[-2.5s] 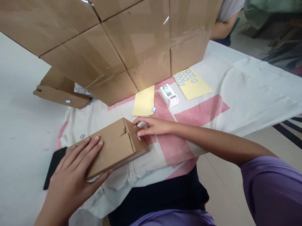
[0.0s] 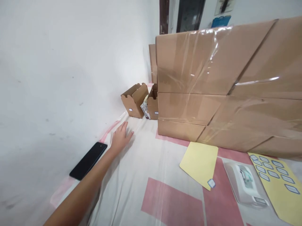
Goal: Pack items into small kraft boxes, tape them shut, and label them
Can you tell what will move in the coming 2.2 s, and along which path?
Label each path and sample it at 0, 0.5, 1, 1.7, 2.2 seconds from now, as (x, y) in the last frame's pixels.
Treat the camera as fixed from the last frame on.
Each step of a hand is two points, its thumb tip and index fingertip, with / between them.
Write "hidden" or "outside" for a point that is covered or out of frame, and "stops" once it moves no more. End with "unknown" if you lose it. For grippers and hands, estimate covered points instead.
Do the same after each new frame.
small blue-edged white label: (131, 110) (129, 109) (131, 110) (185, 163) (213, 180)
left hand: (132, 131)/(127, 122) (132, 108)/(131, 108) (133, 108)/(132, 110) (180, 165)/(173, 169) (187, 184)/(189, 178)

